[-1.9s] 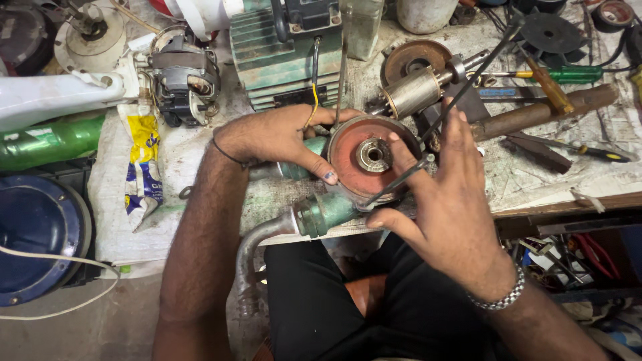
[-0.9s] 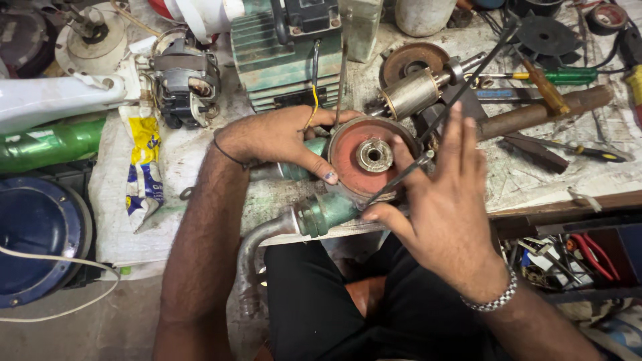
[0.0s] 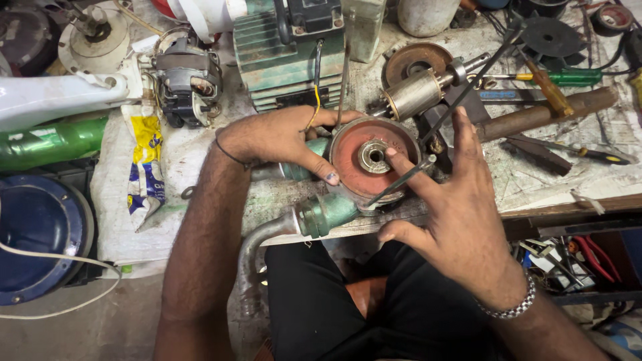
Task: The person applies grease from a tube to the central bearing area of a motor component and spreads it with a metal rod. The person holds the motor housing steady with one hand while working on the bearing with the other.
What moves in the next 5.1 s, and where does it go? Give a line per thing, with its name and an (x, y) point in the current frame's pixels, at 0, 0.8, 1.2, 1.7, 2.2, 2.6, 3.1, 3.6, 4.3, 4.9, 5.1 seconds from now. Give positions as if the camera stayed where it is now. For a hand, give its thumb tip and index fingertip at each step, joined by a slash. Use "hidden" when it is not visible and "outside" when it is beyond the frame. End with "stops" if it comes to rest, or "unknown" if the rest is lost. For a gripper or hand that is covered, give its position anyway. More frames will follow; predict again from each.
right hand: (376, 239)/(391, 154) (376, 239)/(388, 155) (382, 236)/(388, 154) (387, 260)/(396, 167) (362, 246)/(369, 155) (358, 246)/(365, 159) (362, 259)/(361, 175) (366, 250)/(358, 159) (386, 261)/(366, 170) (386, 257)/(366, 165) (381, 255)/(361, 168)

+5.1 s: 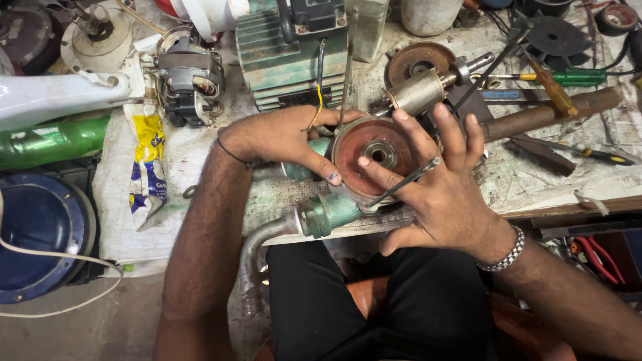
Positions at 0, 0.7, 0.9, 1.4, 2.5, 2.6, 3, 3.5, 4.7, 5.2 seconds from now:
right hand: (383, 255)/(363, 168) (378, 255)/(365, 166) (382, 254)/(365, 167) (385, 240)/(389, 151) (362, 222)/(378, 140) (360, 226)/(373, 144) (423, 229)/(395, 157) (387, 218)/(392, 136) (397, 273)/(418, 187) (390, 254)/(425, 167)

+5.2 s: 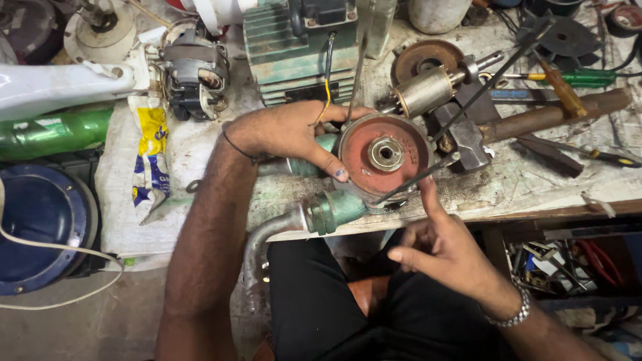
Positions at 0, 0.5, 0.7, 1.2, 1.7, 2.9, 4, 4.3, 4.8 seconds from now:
right hand: (393, 252)/(429, 166) (403, 243)/(453, 160) (387, 250)/(432, 168) (417, 282)/(430, 189) (390, 270)/(419, 181) (418, 253)/(403, 189) (405, 278)/(415, 192) (408, 267)/(430, 183) (409, 283)/(424, 197)

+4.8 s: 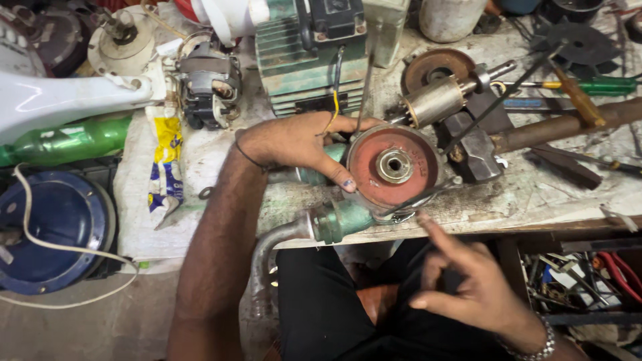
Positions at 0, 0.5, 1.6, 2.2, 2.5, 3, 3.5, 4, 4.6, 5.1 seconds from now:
green pump housing with red bearing plate, long bolts and bent pipe: (386, 174) (389, 179) (391, 184) (390, 186) (392, 187) (396, 185) stops
left hand: (351, 192)/(386, 131) (350, 195)/(387, 136) (348, 204)/(386, 140) (348, 206)/(386, 134) (349, 208)/(387, 138) (356, 203)/(391, 134) (354, 204)/(389, 135) (356, 200)/(392, 130) stops
right hand: (418, 292)/(433, 205) (435, 279)/(447, 201) (409, 261)/(418, 174) (393, 254)/(414, 172) (410, 260)/(420, 181) (408, 241)/(423, 169) (395, 244)/(416, 166) (403, 244)/(426, 164) (386, 251)/(414, 160) (385, 252)/(419, 160)

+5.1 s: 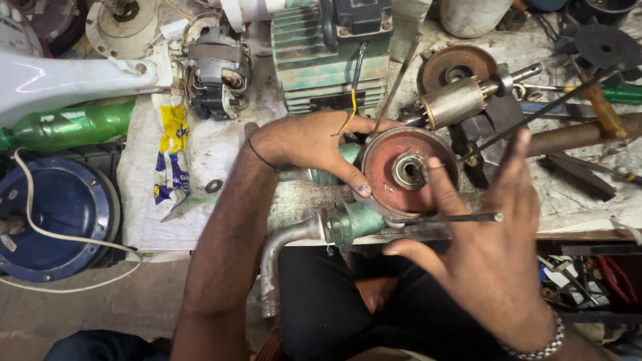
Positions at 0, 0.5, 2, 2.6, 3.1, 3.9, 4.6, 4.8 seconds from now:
right hand: (390, 252)/(431, 162) (394, 250)/(423, 159) (388, 246)/(414, 152) (401, 258)/(433, 154) (398, 264)/(417, 176) (401, 248)/(435, 159) (388, 245)/(417, 160) (389, 245)/(418, 158)

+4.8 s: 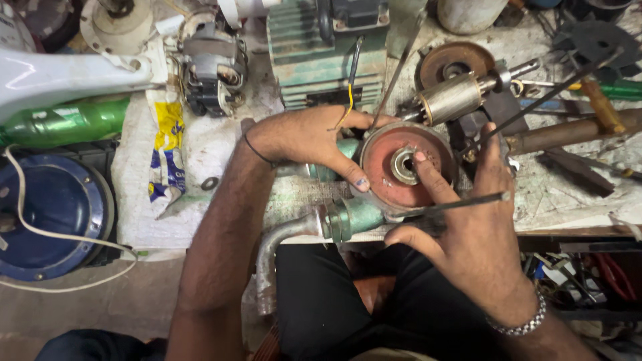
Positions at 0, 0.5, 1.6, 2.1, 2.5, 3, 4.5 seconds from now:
right hand: (387, 244)/(416, 155) (404, 245)/(439, 155) (406, 281)/(439, 189) (411, 262)/(441, 189) (405, 257)/(452, 190) (426, 261)/(468, 184) (414, 261)/(448, 195)

